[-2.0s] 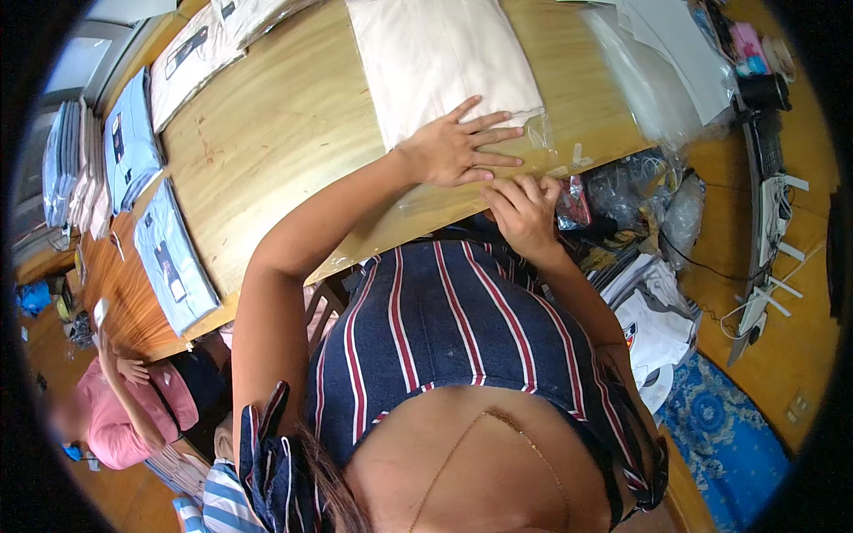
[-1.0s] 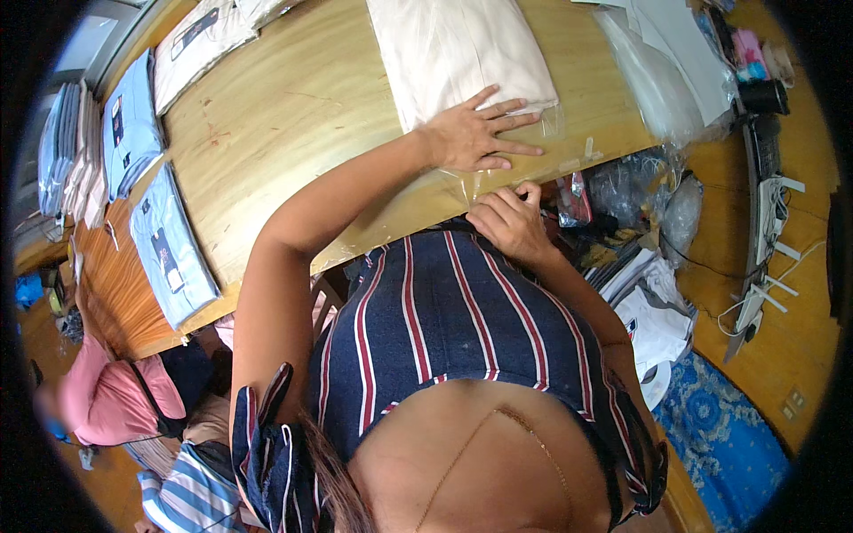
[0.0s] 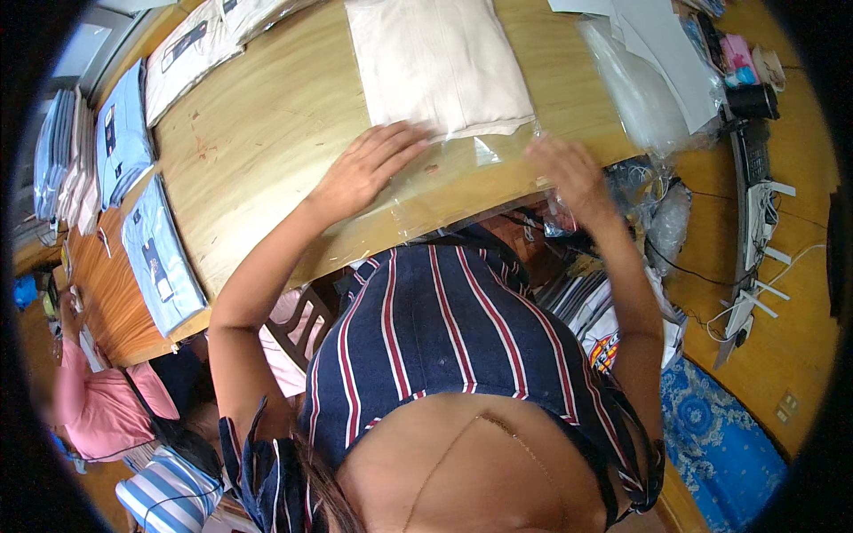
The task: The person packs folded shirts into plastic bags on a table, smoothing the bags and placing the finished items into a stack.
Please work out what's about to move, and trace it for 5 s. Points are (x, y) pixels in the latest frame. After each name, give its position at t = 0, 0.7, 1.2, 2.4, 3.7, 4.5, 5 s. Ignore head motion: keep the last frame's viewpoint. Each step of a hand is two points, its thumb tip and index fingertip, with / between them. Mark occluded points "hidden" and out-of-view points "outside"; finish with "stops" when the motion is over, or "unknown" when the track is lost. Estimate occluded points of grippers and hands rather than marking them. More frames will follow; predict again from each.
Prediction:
cream folded shirt in clear plastic bag: (437, 61) (432, 61) (432, 62) (433, 60) (430, 55) (457, 95) (454, 128)
left hand: (403, 176)/(427, 141) (382, 188)/(387, 173) (381, 184)/(392, 168) (380, 102)/(362, 100) (381, 143)/(361, 93) (347, 36)/(327, 31) (461, 84)/(449, 51)
right hand: (545, 176)/(529, 152) (538, 128)/(526, 117) (530, 126)/(526, 121) (514, 81)/(520, 72) (511, 126)/(525, 85) (564, 10)/(577, 0) (466, 71)/(480, 41)

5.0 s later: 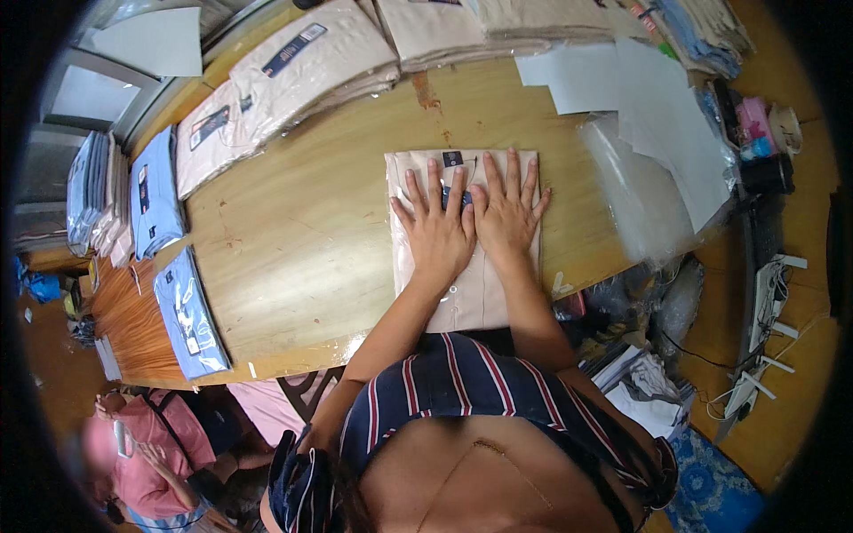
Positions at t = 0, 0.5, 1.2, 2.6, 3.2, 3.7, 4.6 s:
cream folded shirt in clear plastic bag: (464, 237) (464, 237) (641, 146) (298, 64) stops
light blue folded shirt with tag: (156, 193) (156, 193) (156, 193) (156, 193) (160, 199) (173, 247) (416, 254)
left hand: (468, 206)/(457, 170) (466, 203)/(455, 168) (609, 139)/(578, 114) (145, 236)/(146, 246) (157, 226)/(157, 234) (184, 309)/(180, 313) (440, 283)/(433, 243)
right hand: (475, 189)/(489, 155) (472, 185)/(488, 153) (520, 223)/(504, 169) (199, 189)/(202, 189) (184, 198)/(190, 198) (214, 254)/(212, 221) (609, 166)/(621, 151)

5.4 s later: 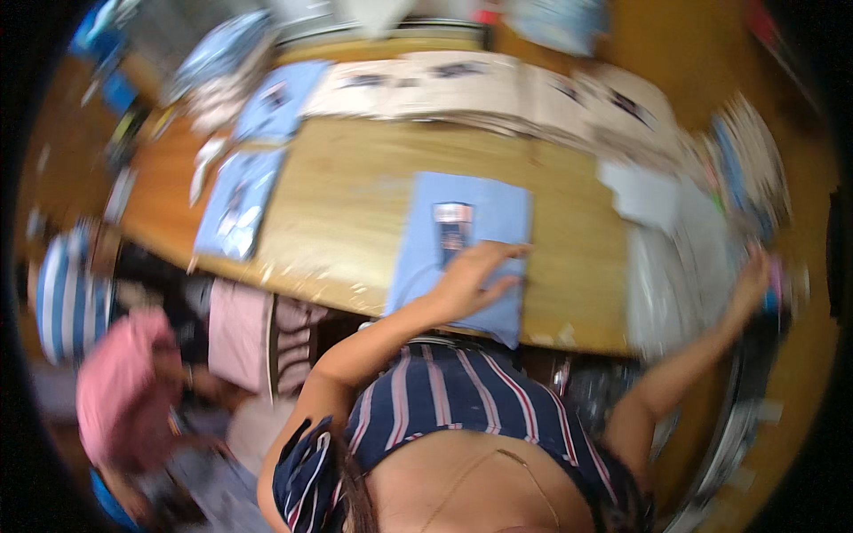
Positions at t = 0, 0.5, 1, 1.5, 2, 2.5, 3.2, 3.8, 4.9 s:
clear plastic bag: (700, 273) (442, 167) (279, 184) (285, 164) (307, 241) (330, 221) (455, 33) (488, 158) (492, 160)
left hand: (512, 281)/(521, 246) (383, 254)/(312, 177) (195, 289)/(177, 296) (341, 264)/(271, 239) (308, 300)/(286, 288) (220, 303)/(189, 270) (258, 41)/(241, 34) (429, 169)/(430, 170) (431, 186)/(431, 185)
right hand: (750, 249)/(748, 240) (428, 275)/(432, 235) (306, 164)/(273, 155) (266, 206)/(262, 154) (308, 264)/(301, 242) (387, 171)/(367, 167) outside (547, 194)/(545, 190) (549, 200)/(555, 192)

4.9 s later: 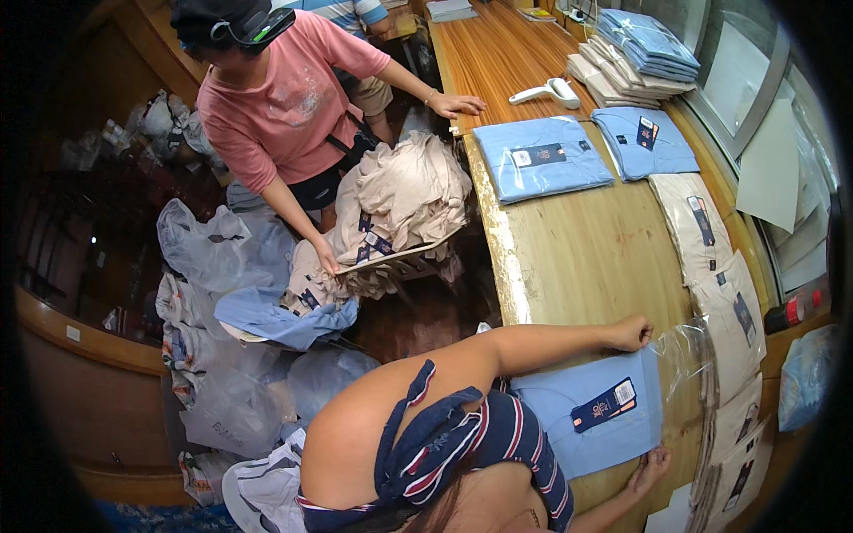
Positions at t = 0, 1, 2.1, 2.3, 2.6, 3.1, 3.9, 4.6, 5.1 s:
light blue folded shirt with tag: (589, 410) (583, 388) (650, 400) (657, 424) (642, 426) (640, 424) (637, 428) (632, 426) (625, 430)
clear plastic bag: (673, 380) (583, 379) (655, 395) (650, 423) (631, 429) (629, 427) (626, 431) (622, 428) (615, 432)
left hand: (639, 344)/(640, 345) (484, 369)/(483, 370) (710, 339)/(722, 331) (632, 381)/(642, 380) (561, 420)/(564, 427) (549, 477)/(561, 490) (551, 467)/(561, 482) (551, 466)/(562, 482) (550, 455)/(564, 470)
right hand: (651, 450)/(658, 452) (543, 465)/(549, 466) (673, 470)/(687, 465) (626, 500)/(642, 491) (533, 497)/(562, 489) (539, 491)/(546, 492) (523, 484)/(533, 489) (510, 471)/(522, 471) (529, 458)/(543, 465)

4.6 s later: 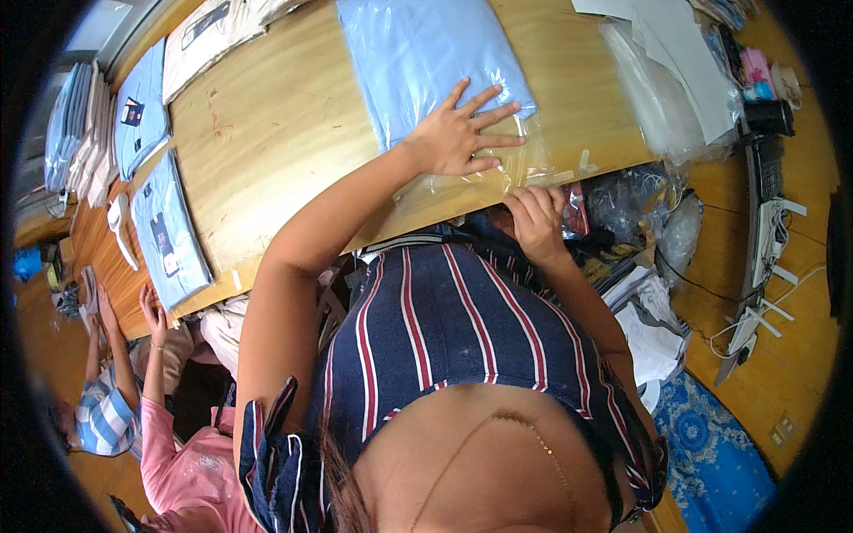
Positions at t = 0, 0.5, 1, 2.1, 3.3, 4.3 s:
clear plastic bag: (437, 77) (442, 87) (443, 87) (438, 74) (440, 66) (431, 54)
left hand: (501, 161)/(524, 139) (485, 165)/(507, 141) (484, 166)/(505, 139) (489, 156)/(514, 129) (385, 176)/(410, 146) (375, 107)/(368, 119)
right hand: (512, 212)/(510, 196) (489, 195)/(499, 174) (492, 212)/(489, 197) (460, 220)/(467, 198) (564, 137)/(542, 119) (518, 58)/(526, 65)

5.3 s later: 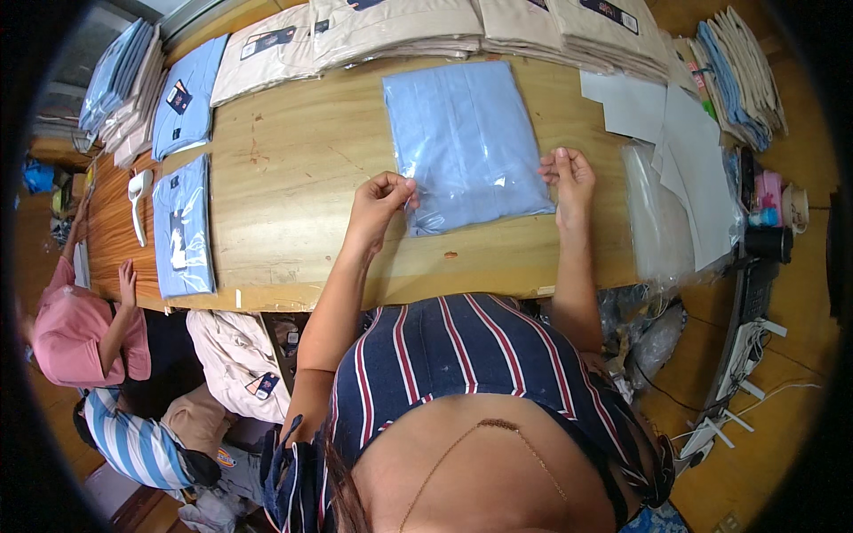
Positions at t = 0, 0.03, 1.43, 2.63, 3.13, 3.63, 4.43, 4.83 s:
light blue folded shirt with tag: (465, 145) (465, 145) (466, 130) (469, 172) (458, 213) (467, 183) (206, 235) (231, 234)
clear plastic bag: (465, 145) (465, 145) (466, 130) (469, 172) (458, 213) (467, 183) (206, 235) (231, 234)
left hand: (410, 183)/(412, 188) (408, 180)/(409, 185) (388, 146)/(379, 131) (376, 123)/(345, 109) (461, 177)/(451, 145) (447, 163)/(415, 134) (167, 256)/(155, 243) (156, 159)/(156, 162)
right hand: (558, 150)/(550, 153) (559, 149)/(550, 152) (544, 130)/(554, 113) (569, 116)/(583, 99) (465, 159)/(479, 129) (487, 135)/(504, 106) (219, 223)/(224, 208) (221, 113)/(228, 119)

